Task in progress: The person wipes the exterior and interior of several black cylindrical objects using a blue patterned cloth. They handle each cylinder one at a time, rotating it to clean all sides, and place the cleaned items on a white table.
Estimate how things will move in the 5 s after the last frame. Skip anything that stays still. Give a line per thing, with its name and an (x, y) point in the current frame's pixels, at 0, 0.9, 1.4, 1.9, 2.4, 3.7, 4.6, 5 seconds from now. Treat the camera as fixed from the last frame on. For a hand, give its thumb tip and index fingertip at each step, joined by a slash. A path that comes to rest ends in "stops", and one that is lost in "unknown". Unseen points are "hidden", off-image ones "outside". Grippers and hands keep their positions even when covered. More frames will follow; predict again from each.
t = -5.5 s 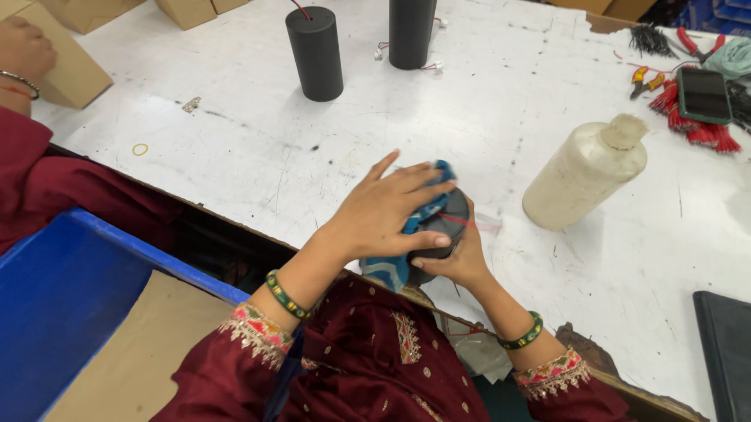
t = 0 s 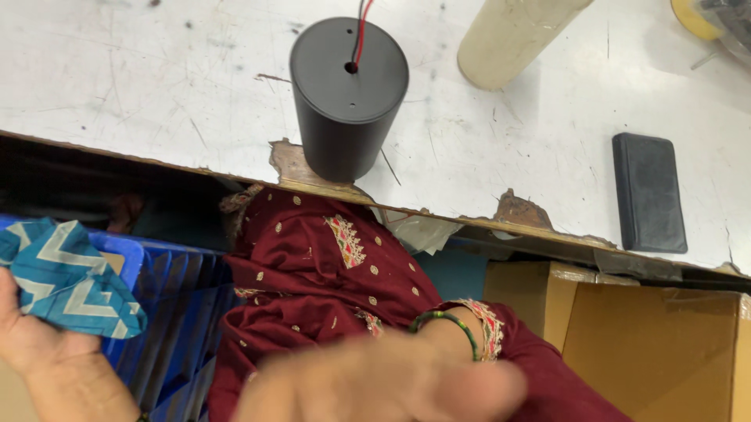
black cylindrical lamp with wires: (347, 103) (352, 92) (366, 188) (374, 190) (356, 195) (369, 257) (358, 259) (368, 256)
blue patterned cloth: (68, 281) (39, 271) (343, 203) (347, 270) (310, 314) (284, 305) (328, 267) (294, 296)
left hand: (1, 285)/(31, 255) outside (363, 232)/(345, 156) (359, 299)/(349, 247) (293, 292)/(288, 243) (287, 329)/(285, 263) (360, 293)/(354, 242) (331, 325)/(309, 273)

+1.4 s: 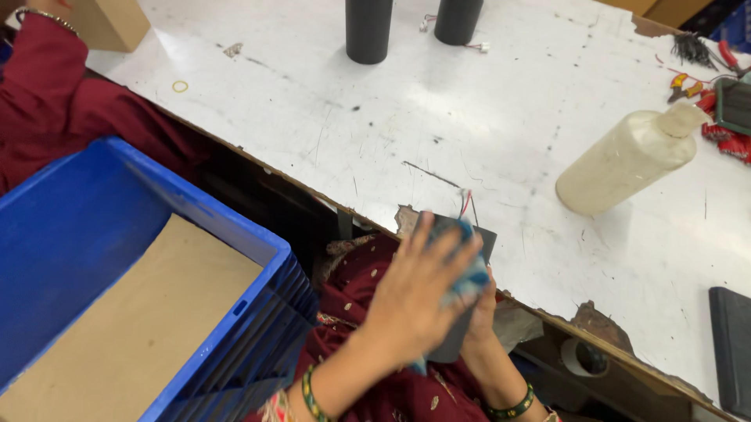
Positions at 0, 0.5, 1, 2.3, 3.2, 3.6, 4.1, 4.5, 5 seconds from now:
black cylindrical lamp with wires: (452, 281) (459, 285) (443, 283) (437, 346) (424, 346) (437, 344) (438, 331) (430, 329) (451, 332)
blue patterned cloth: (458, 270) (438, 328) (393, 357) (393, 328) (422, 321) (381, 340) (407, 348) (435, 357) (397, 397)
left hand: (466, 296)/(469, 237) (440, 357)/(445, 309) (390, 330)/(390, 295) (391, 346)/(402, 299) (441, 354)/(449, 308) (406, 376)/(396, 327) (415, 384)/(408, 327) (430, 397)/(448, 355) (393, 418)/(405, 377)
right hand: (487, 271)/(448, 249) (514, 275)/(451, 252) (512, 286)/(449, 246) (497, 296)/(411, 289) (476, 305)/(426, 296) (499, 301)/(422, 283) (498, 283)/(444, 274) (490, 284)/(430, 283) (512, 274)/(431, 266)

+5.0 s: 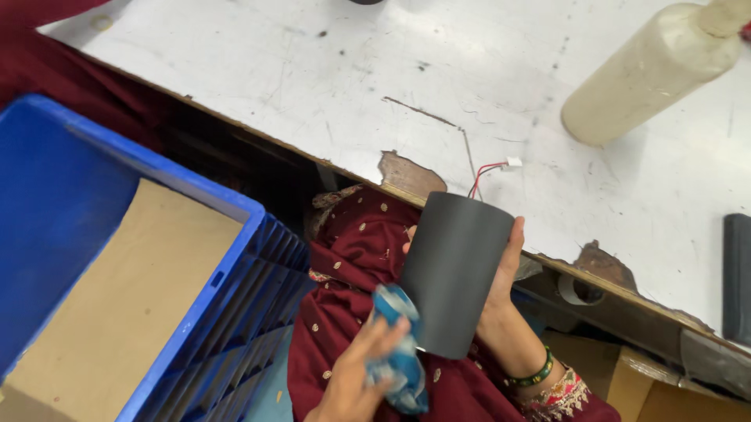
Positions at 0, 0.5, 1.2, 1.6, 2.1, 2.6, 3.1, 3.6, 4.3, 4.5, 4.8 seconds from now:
black cylindrical lamp with wires: (454, 274) (451, 267) (455, 274) (438, 278) (429, 295) (470, 285) (469, 295) (476, 205) (496, 210) (508, 207) (508, 206)
blue patterned cloth: (398, 347) (433, 316) (421, 314) (392, 322) (398, 382) (431, 322) (343, 261) (441, 266) (427, 244) (421, 243) (456, 302)
left hand: (393, 367)/(406, 327) (399, 335)/(433, 301) (388, 331)/(420, 299) (355, 349)/(384, 304) (376, 386)/(404, 365) (408, 344)/(427, 308) (325, 234)/(338, 230) (436, 288)/(434, 250) (426, 270)/(455, 253) (425, 259)/(450, 243) (460, 323)/(461, 302)
right hand: (525, 218)/(433, 211) (525, 216)/(440, 211) (523, 222)/(444, 214) (505, 228)/(442, 224) (494, 237)/(431, 237) (472, 261)/(423, 235) (473, 248)/(434, 218) (544, 194)/(476, 169) (572, 190)/(497, 157) (594, 194)/(523, 153) (597, 200)/(527, 152)

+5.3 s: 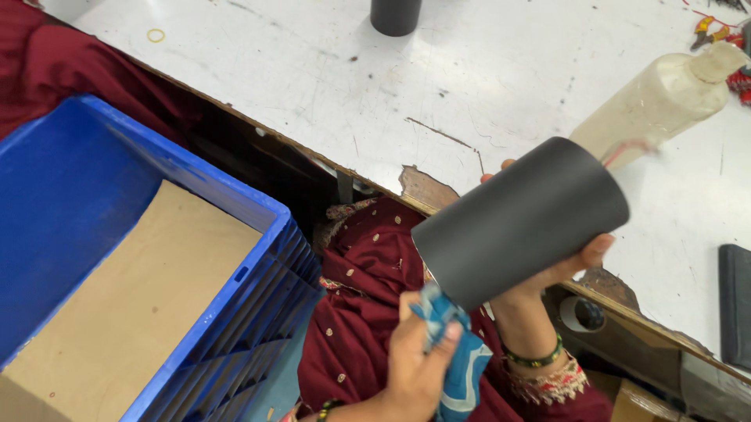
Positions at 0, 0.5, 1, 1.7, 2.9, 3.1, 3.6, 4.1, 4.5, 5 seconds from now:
black cylindrical lamp with wires: (521, 223) (486, 215) (465, 193) (503, 207) (512, 228) (535, 224) (513, 206) (521, 231) (521, 241) (518, 244)
blue patterned cloth: (452, 346) (428, 258) (384, 276) (388, 225) (331, 277) (353, 315) (370, 327) (374, 315) (508, 231) (484, 254)
left hand: (454, 327)/(458, 326) (438, 272)/(438, 272) (378, 233)/(383, 223) (427, 243)/(451, 236) (326, 277)/(328, 249) (338, 298)/(344, 286) (357, 307)/(364, 303) (354, 293)/(363, 271) (490, 258)/(520, 241) (469, 263)/(488, 245)
right hand: (597, 249)/(546, 181) (564, 192)/(512, 174) (540, 259)/(541, 168) (579, 185)/(541, 155) (568, 196)/(514, 182) (562, 200)/(521, 185) (567, 216)/(524, 195) (559, 214)/(513, 192) (562, 220)/(520, 200) (554, 216)/(510, 196)

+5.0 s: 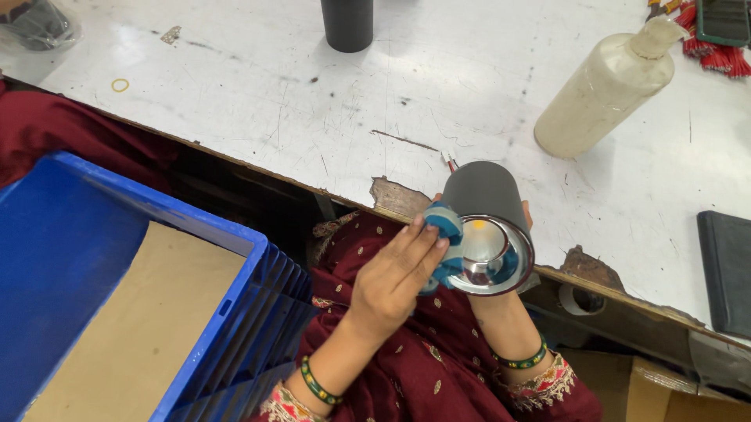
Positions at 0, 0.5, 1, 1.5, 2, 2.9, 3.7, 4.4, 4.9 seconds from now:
black cylindrical lamp with wires: (483, 229) (486, 220) (457, 232) (408, 307) (434, 312) (431, 300) (412, 328) (424, 292) (425, 292)
blue patterned cloth: (440, 246) (434, 324) (389, 272) (365, 293) (403, 306) (387, 296) (422, 279) (372, 331) (380, 295)
left hand: (429, 257)/(442, 236) (403, 328)/(430, 294) (400, 279)/(387, 236) (373, 287)/(374, 258) (405, 301)/(410, 271) (391, 305)/(392, 279) (414, 291)/(428, 276) (363, 344)/(376, 318) (374, 310)/(388, 280)
right hand: (514, 196)/(469, 183) (512, 187)/(464, 176) (498, 197)/(446, 183) (445, 276)/(400, 284) (473, 340)/(478, 300) (429, 354)/(442, 259) (423, 371)/(410, 291) (428, 339)/(426, 250) (427, 340)/(425, 252)

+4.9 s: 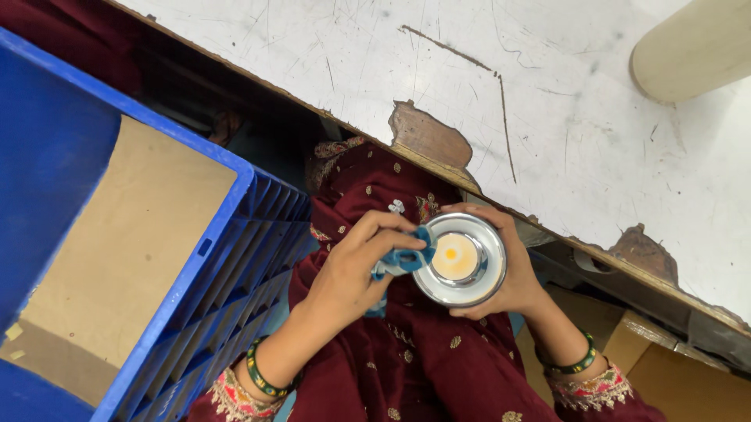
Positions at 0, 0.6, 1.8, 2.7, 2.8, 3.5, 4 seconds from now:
black cylindrical lamp with wires: (458, 260) (457, 258) (440, 271) (469, 269) (470, 269) (461, 274) (428, 305)
blue patterned cloth: (401, 258) (416, 298) (469, 318) (361, 291) (373, 288) (391, 309) (392, 240)
left hand: (391, 271)/(415, 244) (403, 301)/(424, 275) (463, 319)/(479, 304) (372, 285)/(379, 260) (373, 287)/(389, 254) (412, 301)/(405, 280) (406, 236)/(397, 223)
right hand: (450, 314)/(468, 209) (450, 311)/(471, 208) (442, 319)/(448, 231) (464, 325)/(485, 218) (463, 326)/(484, 218) (452, 334)/(473, 224) (439, 352)/(439, 257)

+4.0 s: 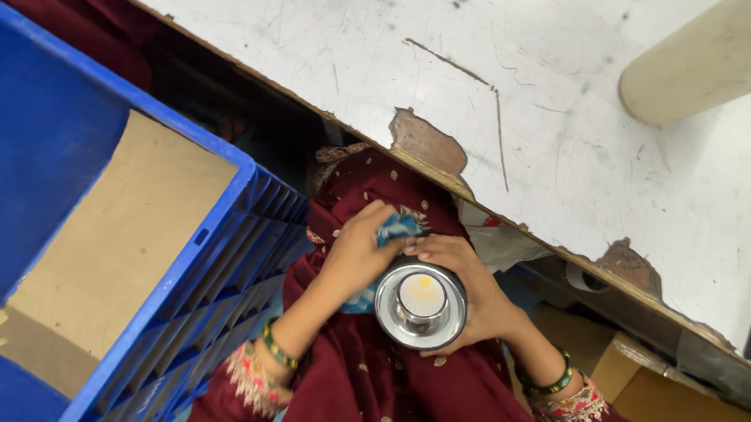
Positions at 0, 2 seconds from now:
black cylindrical lamp with wires: (420, 302) outside
right hand: (430, 350)/(431, 255) outside

